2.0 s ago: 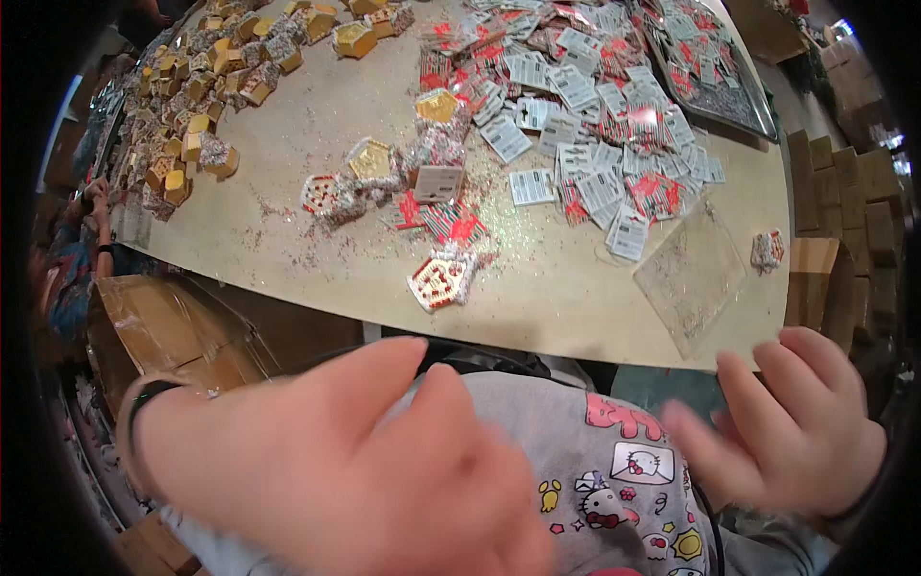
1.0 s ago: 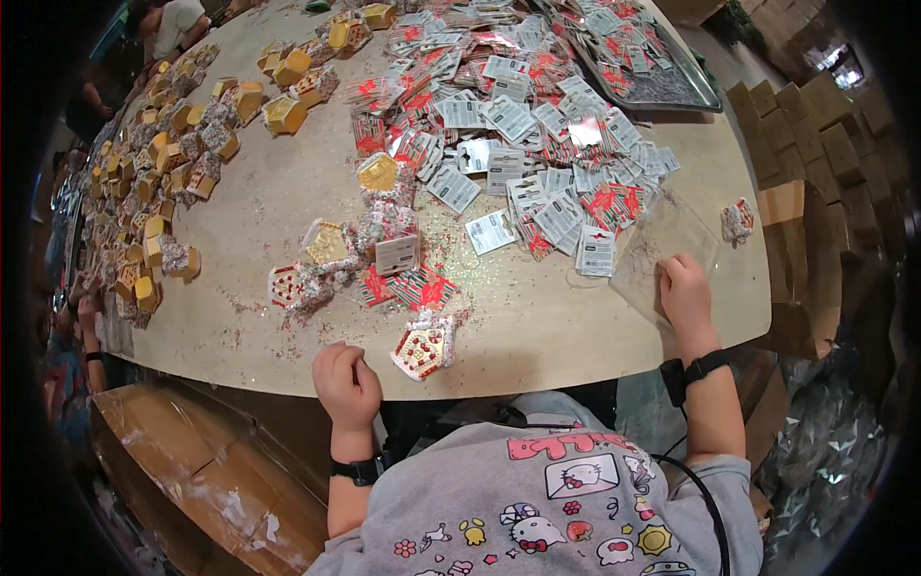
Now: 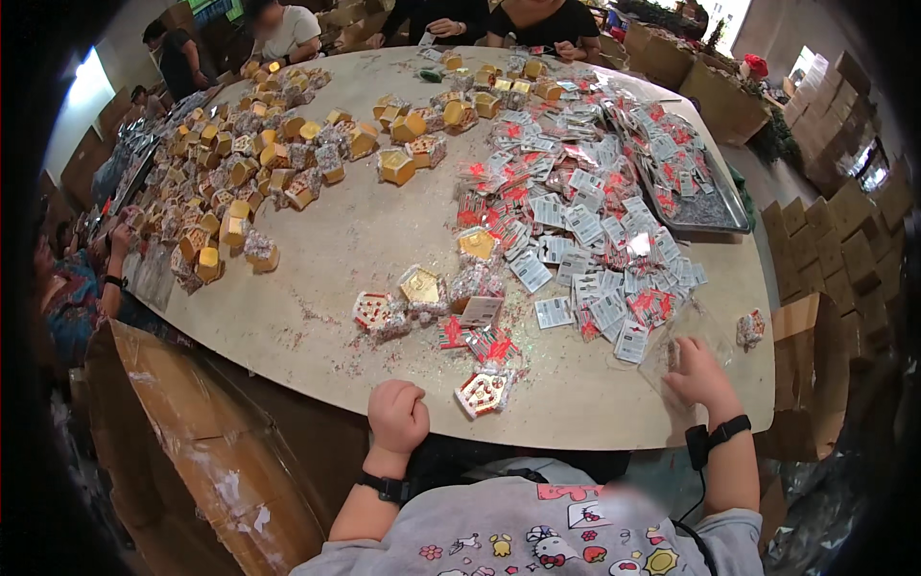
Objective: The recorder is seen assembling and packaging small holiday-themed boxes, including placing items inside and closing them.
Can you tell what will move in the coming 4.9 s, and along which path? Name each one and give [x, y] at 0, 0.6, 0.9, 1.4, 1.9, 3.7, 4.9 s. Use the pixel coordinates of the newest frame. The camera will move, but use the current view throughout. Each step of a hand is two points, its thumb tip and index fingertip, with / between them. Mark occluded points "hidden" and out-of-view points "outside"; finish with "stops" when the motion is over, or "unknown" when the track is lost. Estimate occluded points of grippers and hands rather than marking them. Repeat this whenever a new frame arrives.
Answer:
glittery gingerbread house ornament: [484, 392] [484, 392] [484, 392] [484, 392] [484, 392] [484, 389] [377, 365]
left hand: [415, 400]/[418, 397] [422, 400]/[424, 396] [422, 400]/[424, 395] [422, 399]/[424, 395] [423, 395]/[424, 392] [455, 393]/[451, 373] [373, 386]/[354, 355]
right hand: [672, 377]/[680, 344] [678, 348]/[677, 342] [703, 339]/[702, 335] [715, 344]/[717, 333] [695, 348]/[700, 334] [605, 379]/[602, 374] [599, 382]/[598, 379]

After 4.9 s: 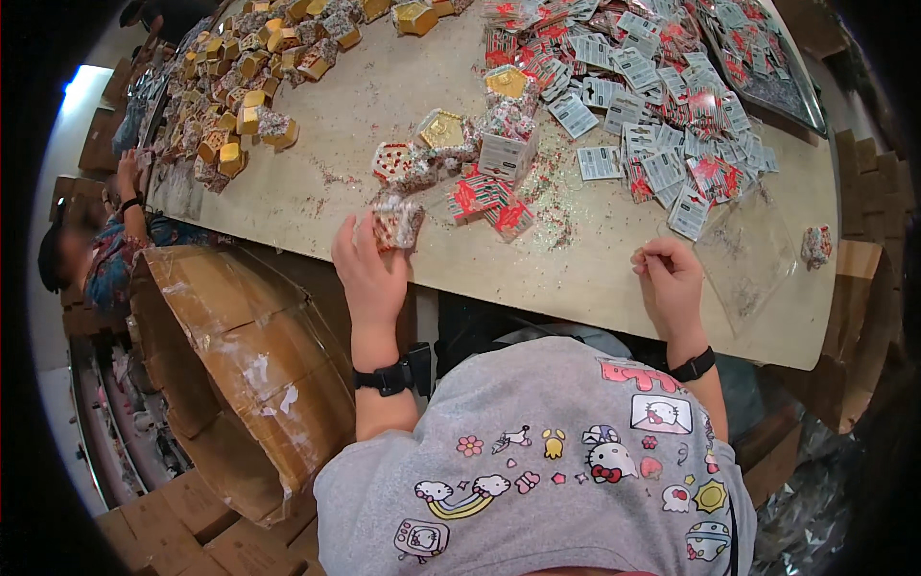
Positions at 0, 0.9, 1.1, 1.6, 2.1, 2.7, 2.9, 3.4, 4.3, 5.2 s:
red striped hang tag with string: [509, 217] [526, 209] [515, 205] [529, 217] [534, 222] [525, 230] [520, 231] [529, 225] stops
left hand: [394, 248]/[369, 215] [513, 233]/[501, 231] [507, 235]/[505, 236] [534, 250]/[527, 217] [555, 271]/[551, 254] [536, 274]/[534, 256] [526, 275]/[524, 263] [536, 267]/[539, 270] [539, 267]/[538, 261] [529, 268]/[530, 261]
right hand: [648, 256]/[646, 252] [645, 257]/[644, 250] [644, 257]/[644, 248] [587, 261]/[581, 230] [565, 257]/[565, 214] [554, 271]/[561, 260] [553, 269]/[560, 256] [555, 271]/[548, 251] [555, 275]/[542, 252] [554, 266]/[555, 260]

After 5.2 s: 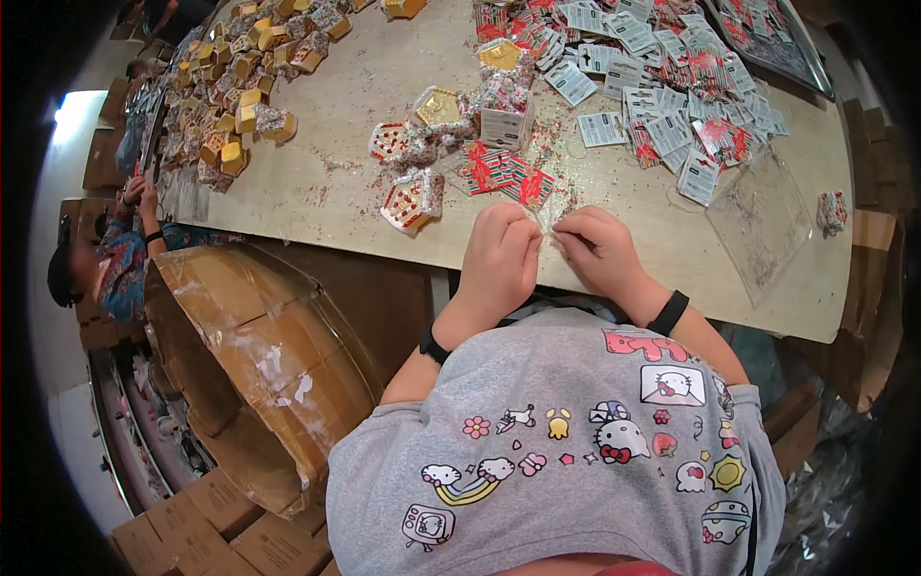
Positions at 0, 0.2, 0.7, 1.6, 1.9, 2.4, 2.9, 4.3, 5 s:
red striped hang tag with string: [531, 189] [530, 189] [529, 193] [538, 199] [536, 205] [541, 199] [530, 204] [539, 210] [544, 206]
left hand: [535, 239]/[535, 232] [546, 246]/[544, 236] [548, 249]/[545, 245] [558, 246]/[561, 229] [559, 251]/[562, 236] [571, 270]/[571, 228] [563, 258]/[557, 239] [467, 170]/[467, 164] [276, 118]/[257, 112]
right hand: [561, 237]/[561, 231] [564, 240]/[564, 234] [572, 241]/[577, 239] [567, 241]/[551, 244] [566, 246]/[557, 256] [573, 238]/[563, 236] [566, 247]/[553, 247] [565, 247]/[559, 248] [554, 250]/[551, 244]

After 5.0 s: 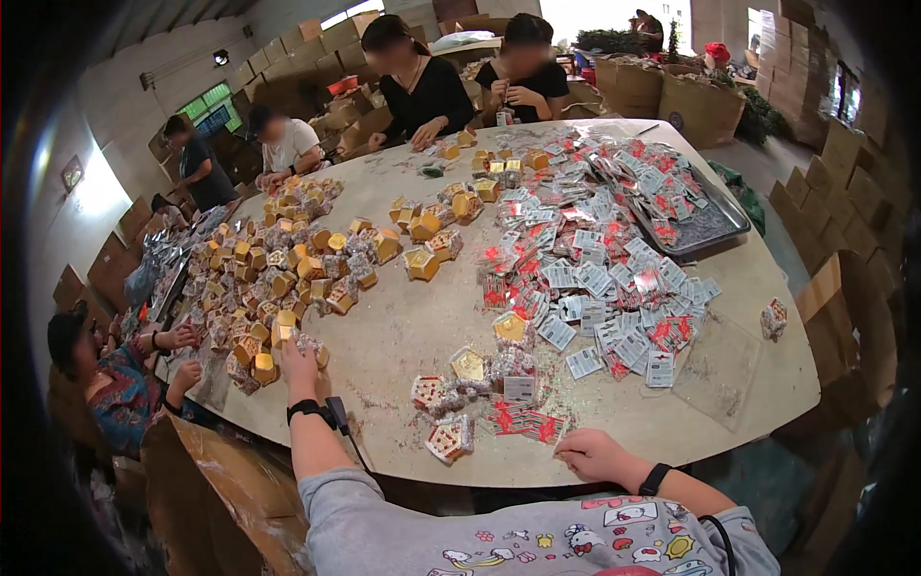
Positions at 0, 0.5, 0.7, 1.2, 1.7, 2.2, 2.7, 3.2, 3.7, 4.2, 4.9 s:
glittery gingerbread house ornament: [311, 350] [371, 372] [384, 384] [447, 441] [529, 453] [529, 446] [526, 447] [523, 449] [526, 443] [524, 438] [531, 442]
left hand: [307, 346]/[289, 334] [377, 374]/[362, 358] [395, 392]/[375, 370] [464, 457]/[429, 418] [539, 462]/[521, 434] [531, 457]/[531, 434] [531, 456]/[529, 434] [529, 458]/[531, 442] [529, 457]/[537, 437] [533, 448]/[521, 423] [541, 451]/[532, 426]

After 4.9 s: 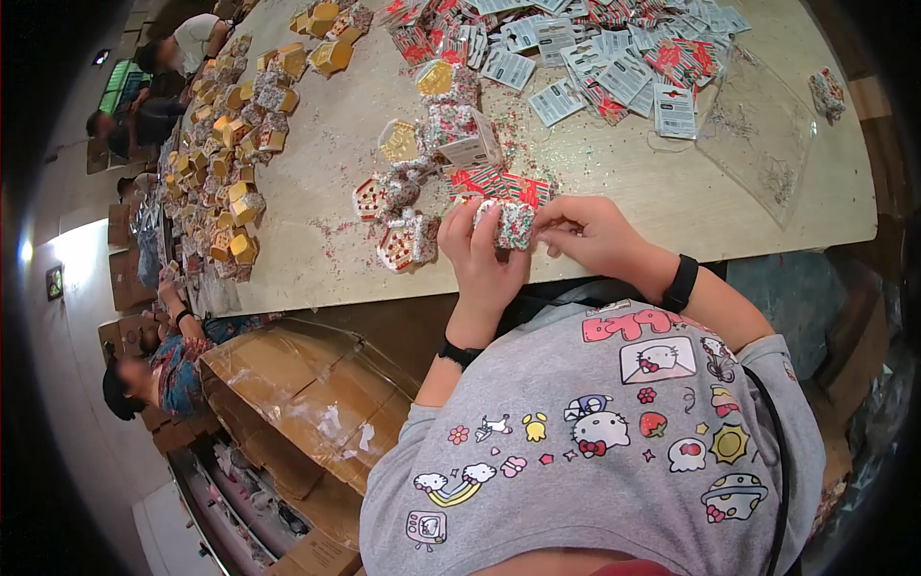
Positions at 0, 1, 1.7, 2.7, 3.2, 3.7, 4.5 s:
red striped hang tag with string: [530, 192] [476, 220] [476, 220] hidden hidden hidden hidden
glittery gingerbread house ornament: [507, 225] [440, 222] [435, 222] hidden hidden hidden hidden
bunch of tagged gingerbread house ornaments: [424, 144] [424, 144] [431, 126] [281, 143] [291, 197] [289, 208] [262, 195]
left hand: [524, 234]/[496, 207] [449, 233]/[432, 204] [423, 165]/[413, 160] [138, 141]/[159, 110] [102, 238]/[150, 96] [83, 239]/[132, 97] [94, 182]/[80, 136]

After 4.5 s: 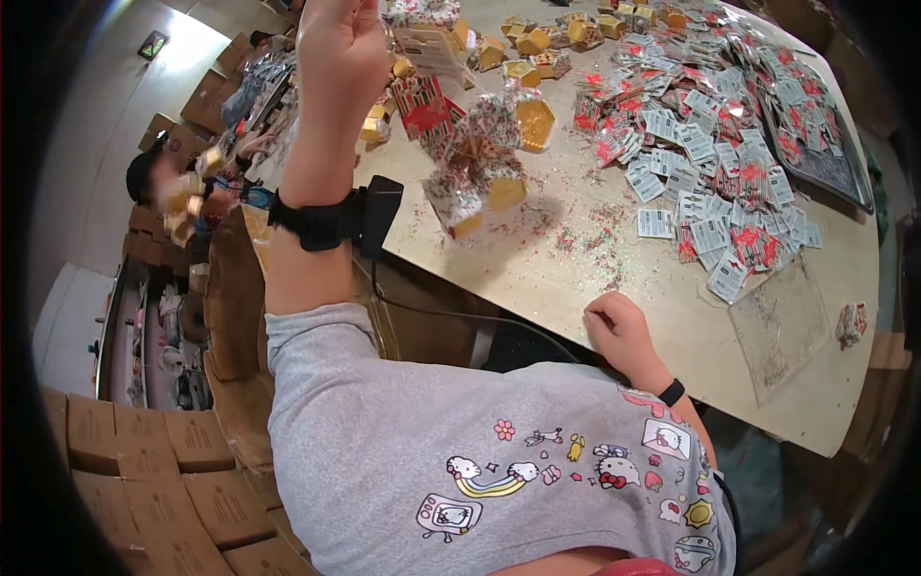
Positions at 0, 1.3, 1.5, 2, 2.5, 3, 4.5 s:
bunch of tagged gingerbread house ornaments: [468, 137] [464, 151] [459, 163] [485, 166] [491, 163] [485, 163] [432, 124]
left hand: [364, 6]/outside [314, 4]/outside [310, 2]/outside outside [403, 16]/outside [409, 36]/outside unknown

